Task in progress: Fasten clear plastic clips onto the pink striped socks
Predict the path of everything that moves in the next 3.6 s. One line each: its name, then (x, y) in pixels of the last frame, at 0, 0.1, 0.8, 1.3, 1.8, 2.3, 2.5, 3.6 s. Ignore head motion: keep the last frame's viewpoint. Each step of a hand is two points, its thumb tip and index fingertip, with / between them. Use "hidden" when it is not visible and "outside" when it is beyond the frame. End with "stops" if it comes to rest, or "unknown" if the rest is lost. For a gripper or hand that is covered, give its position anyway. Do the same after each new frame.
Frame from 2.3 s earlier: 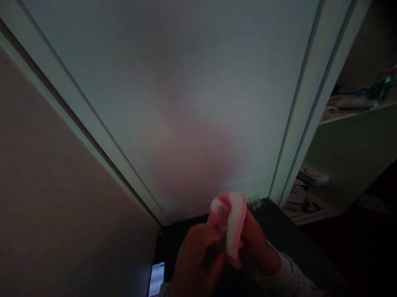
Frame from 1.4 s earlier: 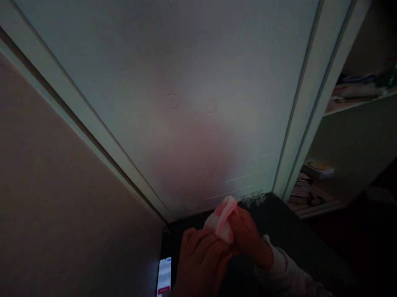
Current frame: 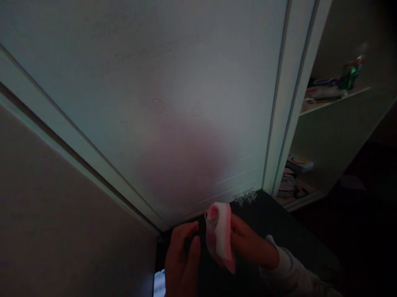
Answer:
pink and white striped cloth: (221, 233) (219, 238) (217, 232) (221, 229) (219, 230) (214, 218) (212, 217) hidden
small clear stemmed glass: (210, 217) (205, 225) (200, 239) (203, 236) (217, 245) (202, 227) (199, 221) (205, 248)
left hand: (196, 238)/(198, 228) (197, 237)/(199, 224) (203, 245)/(197, 234) (204, 247)/(192, 234) (212, 255)/(215, 241) (202, 234)/(197, 223) (199, 224)/(197, 218) (192, 238)/(192, 230)
right hand: (214, 226)/(211, 229) (212, 235)/(208, 239) (212, 235)/(207, 231) (215, 233)/(210, 221) (216, 219)/(217, 238) (211, 213)/(213, 233) (213, 215)/(209, 222) unknown

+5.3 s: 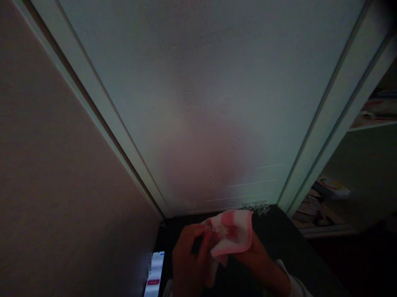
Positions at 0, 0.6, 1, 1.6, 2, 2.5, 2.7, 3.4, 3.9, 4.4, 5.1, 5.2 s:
pink and white striped cloth: (231, 233) (230, 233) (233, 237) (235, 261) (232, 260) (233, 263) (233, 264) (228, 243) (223, 253) (226, 259) (228, 250) (228, 248)
small clear stemmed glass: (218, 231) (221, 238) (219, 239) (222, 252) (220, 247) (222, 246) (221, 246) (218, 243) stops
left hand: (207, 233)/(209, 232) (211, 247)/(213, 243) (217, 245)/(215, 228) (215, 248)/(218, 240) (212, 245)/(215, 236) (212, 255)/(217, 239) (210, 254)/(215, 238) (205, 237)/(210, 232) (206, 242)/(209, 231) (207, 249)/(214, 233) (208, 237)/(210, 233) (207, 238)/(210, 233)
right hand: (223, 249)/(220, 225) (232, 230)/(221, 248) (243, 229)/(229, 247) (226, 258)/(222, 258) (225, 252)/(220, 252) (225, 248)/(225, 255) (224, 249)/(227, 261) (223, 243)/(221, 234) (226, 247)/(216, 250) (224, 249)/(218, 248) (224, 248)/(218, 245) (223, 248)/(221, 242)

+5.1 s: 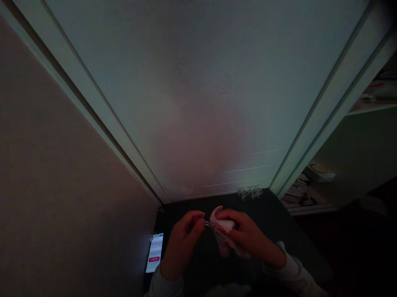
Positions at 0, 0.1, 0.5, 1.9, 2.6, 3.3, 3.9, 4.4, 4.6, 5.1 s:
pink and white striped cloth: (223, 230) (223, 229) (220, 231) (222, 242) (222, 225) (217, 228) (214, 237) (218, 248) (219, 248) (221, 246)
left hand: (203, 220)/(206, 216) (202, 220)/(206, 216) (202, 222)/(205, 218) (196, 225)/(194, 207) (212, 229)/(217, 222) (201, 220)/(202, 213) (200, 224)/(201, 214) (201, 238)/(204, 224) (203, 239)/(207, 225) (202, 232)/(199, 214)
right hand: (219, 229)/(213, 226) (218, 229)/(216, 224) (218, 231)/(210, 225) (216, 228)/(210, 225) (219, 226)/(218, 223) (214, 229)/(208, 215) (215, 226)/(206, 221) (217, 231)/(212, 224) (218, 230)/(213, 227) (216, 229)/(211, 234)

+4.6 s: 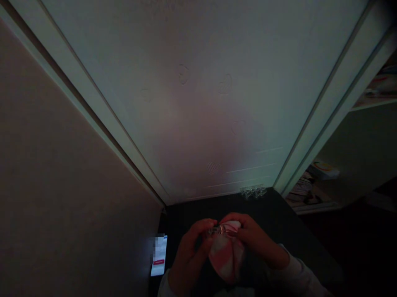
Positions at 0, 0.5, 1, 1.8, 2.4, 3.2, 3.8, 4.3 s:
pink and white striped cloth: (226, 250) (229, 248) (241, 261) (229, 247) (235, 250) (239, 256) (231, 245) (236, 253)
small clear stemmed glass: (220, 230) (216, 232) (224, 239) (215, 230) (218, 234) (221, 234) (214, 231) (218, 232)
left hand: (210, 240)/(213, 227) (209, 234)/(204, 215) (216, 251)/(218, 231) (210, 232)/(211, 222) (209, 233)/(211, 219) (211, 243)/(219, 231) (201, 222)/(208, 222) (210, 241)/(213, 229)
right hand: (224, 232)/(219, 228) (222, 230)/(218, 235) (224, 238)/(226, 240) (225, 233)/(224, 227) (222, 235)/(230, 239) (226, 235)/(229, 237) (225, 234)/(222, 235) (222, 234)/(226, 234)

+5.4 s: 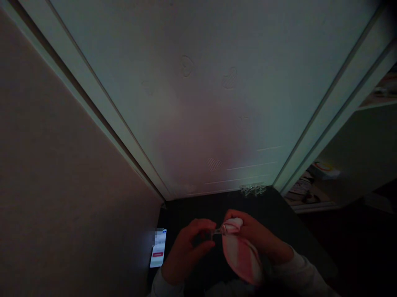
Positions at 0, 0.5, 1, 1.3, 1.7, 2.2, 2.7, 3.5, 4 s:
pink and white striped cloth: (239, 251) (232, 232) (221, 218) (215, 210) (217, 213) (217, 221) (218, 238) (228, 243) (225, 238)
small clear stemmed glass: (220, 232) (215, 221) (205, 207) (206, 210) (212, 220) (209, 222) (210, 227) (223, 241) (216, 236)
left hand: (214, 244)/(216, 229) (215, 237)/(212, 232) (207, 225)/(205, 221) (211, 225)/(209, 213) (213, 231)/(215, 214) (203, 225)/(207, 216) (212, 230)/(211, 221) (227, 247)/(226, 236) (217, 241)/(219, 232)
right hand: (224, 231)/(227, 229) (231, 207)/(225, 212) unknown

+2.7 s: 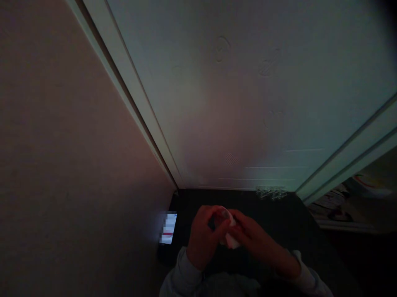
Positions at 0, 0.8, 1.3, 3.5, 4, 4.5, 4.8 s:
pink and white striped cloth: (230, 230) (239, 238) (237, 232) (225, 217) (221, 222) (222, 216) (222, 216)
small clear stemmed glass: (223, 218) (235, 234) (228, 228) (198, 205) (194, 212) (222, 230) (231, 233)
left hand: (225, 221)/(225, 212) (239, 240)/(239, 230) (229, 233)/(232, 225) (192, 205)/(190, 202) (196, 212)/(191, 203) (226, 232)/(223, 216) (233, 238)/(231, 221)
right hand: (227, 227)/(219, 217) (230, 230)/(231, 235) (235, 221)/(228, 222) (227, 214)/(222, 217) (230, 244)/(224, 237) (224, 232)/(224, 225) (236, 232)/(236, 227)

